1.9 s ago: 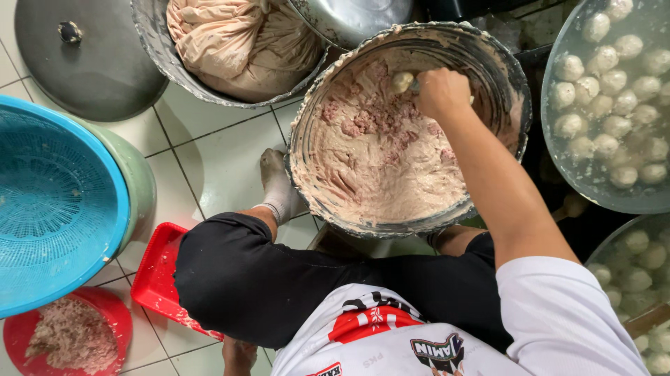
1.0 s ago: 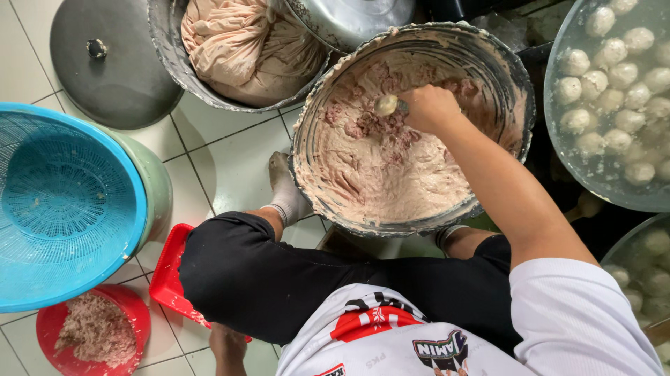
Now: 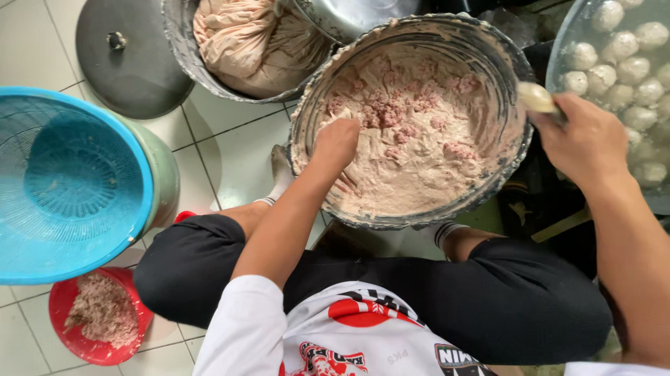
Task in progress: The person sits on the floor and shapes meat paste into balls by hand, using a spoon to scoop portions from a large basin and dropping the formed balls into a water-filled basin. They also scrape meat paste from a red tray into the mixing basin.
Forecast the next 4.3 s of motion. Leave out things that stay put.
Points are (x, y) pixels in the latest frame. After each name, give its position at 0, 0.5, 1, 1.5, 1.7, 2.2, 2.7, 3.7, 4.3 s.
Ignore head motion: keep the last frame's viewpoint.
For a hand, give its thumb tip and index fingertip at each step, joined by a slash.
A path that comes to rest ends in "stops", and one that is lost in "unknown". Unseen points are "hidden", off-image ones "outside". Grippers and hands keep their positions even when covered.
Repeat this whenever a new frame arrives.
metal spoon: (546, 106) (591, 163) (613, 145) (616, 164) (609, 165) (491, 139) (468, 132) (600, 118) (468, 150)
meatball: hidden hidden hidden hidden hidden (426, 151) (416, 167) hidden hidden
meatball: hidden hidden hidden hidden hidden hidden hidden (435, 136) (448, 144)
left hand: (355, 133)/(352, 130) (322, 138)/(313, 135) (384, 173)/(356, 176) (396, 170)/(373, 166) (401, 159)/(391, 151) (440, 160)/(429, 147) (410, 176)/(390, 169) (449, 149)/(447, 136) (452, 156)/(444, 144)
right hand: (537, 120)/(553, 112) (586, 169)/(598, 170) (603, 151)/(622, 148) (608, 165)/(625, 172) (606, 172)/(618, 165) (498, 154)/(499, 128) (478, 144)/(475, 119) (591, 133)/(610, 112) (477, 160)/(469, 135)

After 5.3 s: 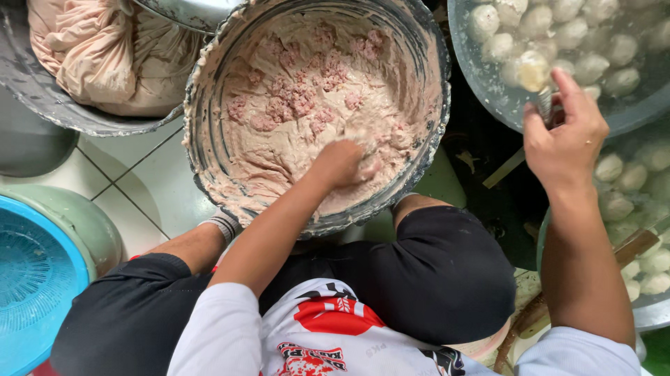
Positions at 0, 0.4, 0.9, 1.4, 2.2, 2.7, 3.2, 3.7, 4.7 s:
metal spoon: (540, 89) (431, 139) (409, 145) (529, 94) (423, 146) (430, 146) (495, 109) (460, 103) (488, 136)
meatball: hidden hidden hidden hidden (380, 149) (416, 130) hidden hidden hidden
left hand: (381, 167)/(355, 162) (385, 157)/(372, 150) (361, 178)/(336, 174) (383, 183)/(366, 175) (397, 157)/(383, 140) (387, 172)/(355, 154) (403, 182)/(384, 155) (436, 139)/(448, 140) (336, 168)/(323, 176)
right hand: (535, 111)/(556, 80) (445, 151)/(443, 137) (418, 156)/(410, 129) (523, 99)/(539, 96) (439, 162)/(428, 141) (447, 150)/(433, 131) (489, 119)/(489, 115) (447, 116)/(443, 121) (468, 148)/(470, 130)

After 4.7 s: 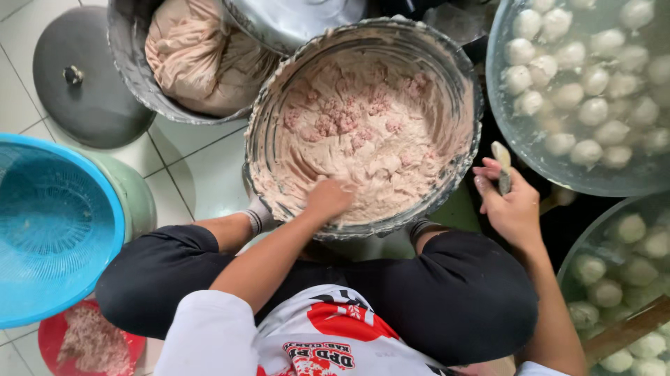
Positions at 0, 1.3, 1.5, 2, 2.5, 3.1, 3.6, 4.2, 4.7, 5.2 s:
metal spoon: (504, 169) (550, 116) (465, 146) (446, 162) (575, 104) (522, 124) (448, 157) (566, 106) (560, 110) (457, 150)
meatball: hidden hidden (416, 147) (431, 147) hidden hidden hidden hidden hidden hidden
meatball: hidden hidden hidden hidden hidden (420, 145) (429, 147) (552, 90) hidden hidden
left hand: (353, 184)/(339, 192) (422, 149)/(424, 141) (430, 155)/(425, 141) (425, 166)/(415, 154) (433, 162)/(426, 153) (433, 156)/(424, 152) (439, 159)/(435, 143) (410, 149)/(388, 146) (426, 134)/(418, 138) (438, 151)/(438, 142)
right hand: (482, 178)/(486, 162) (541, 141)/(553, 126) (478, 160)/(477, 145) (456, 167)/(445, 149) (567, 126)/(588, 99) (520, 143)/(535, 122) (460, 170)/(454, 148) (550, 125)/(570, 94) (549, 128)/(566, 116) (465, 160)/(454, 151)

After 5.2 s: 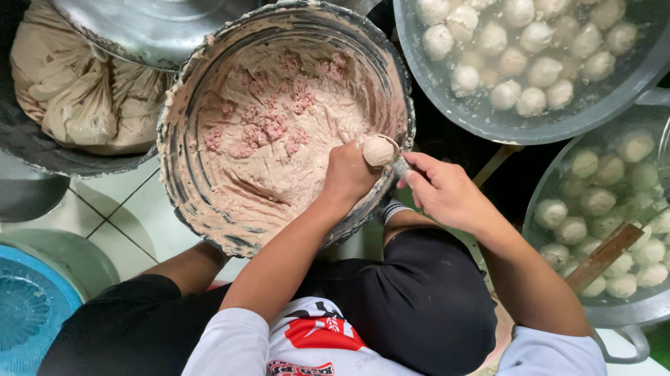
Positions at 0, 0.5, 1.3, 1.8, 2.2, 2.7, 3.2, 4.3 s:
metal spoon: (399, 163) (503, 72) (440, 143) (385, 175) (477, 114) (496, 102) (490, 96) (486, 83)
meatball: (378, 150) (480, 57) hidden hidden hidden hidden hidden hidden
meatball: hidden hidden hidden hidden hidden hidden (353, 159) (472, 61)
left hand: (382, 160)/(380, 150) (356, 177)/(339, 171) (375, 169)/(362, 161) (335, 176)/(317, 179) (318, 202)/(304, 211) (367, 202)/(353, 192) (371, 167)/(364, 158) (344, 176)/(328, 165)
right hand: (409, 174)/(396, 163) (498, 95)/(510, 57) (448, 159)/(444, 145) (395, 185)/(384, 165) (469, 124)/(477, 116) (491, 109)/(505, 100) (485, 119)/(496, 92) (479, 101)/(483, 74)

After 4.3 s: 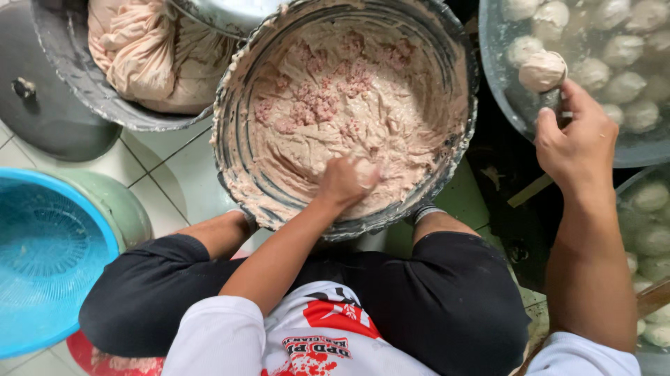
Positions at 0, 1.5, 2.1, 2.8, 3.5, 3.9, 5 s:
metal spoon: (553, 96) (482, 136) (501, 138) (488, 153) (463, 145) (538, 117) (437, 177)
left hand: (380, 170)/(365, 157) (396, 184)/(380, 170) (412, 162)/(405, 158) (417, 159)/(408, 158) (392, 187)/(379, 173) (412, 184)/(399, 175) (420, 173)/(418, 157)
right hand: (541, 114)/(551, 86) (480, 157)/(488, 122) (499, 158)/(510, 124) (481, 171)/(490, 152) (467, 165)/(466, 133) (532, 124)/(548, 118) (444, 193)/(436, 154)

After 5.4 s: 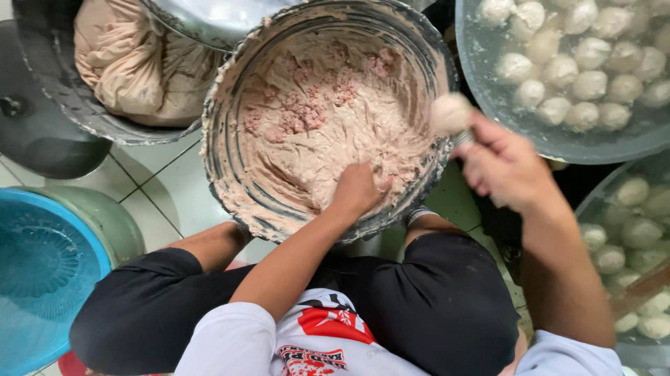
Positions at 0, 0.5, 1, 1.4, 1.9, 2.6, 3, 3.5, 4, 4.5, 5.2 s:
metal spoon: (462, 136) (556, 70) (477, 131) (415, 174) (509, 114) (529, 104) (450, 146) (428, 161) (513, 91) (539, 37) (502, 125)
meatball: (450, 114) (516, 49) hidden hidden hidden hidden hidden hidden hidden hidden hidden
meatball: hidden hidden (378, 157) (395, 160) hidden hidden hidden hidden hidden hidden hidden
meatball: hidden hidden hidden hidden hidden (389, 145) (396, 146) (410, 143) (503, 55) hidden hidden
left hand: (395, 177)/(379, 166) (372, 104)/(351, 111) (396, 152)/(388, 151) (399, 167)/(393, 154) (386, 194)/(372, 182) (410, 158)/(402, 150) (415, 156)/(403, 139) (404, 161)/(391, 149) (365, 86)/(346, 84) (390, 130)/(374, 124) (381, 123)/(370, 129)
right hand: (467, 146)/(457, 116) (546, 97)/(565, 64) (475, 151)/(491, 132) (418, 188)/(414, 149) (498, 122)/(511, 115) (524, 120)/(540, 102) (459, 166)/(458, 134) (434, 166)/(421, 141) (511, 90)/(498, 69) (541, 65)/(557, 27) (499, 133)/(505, 113)

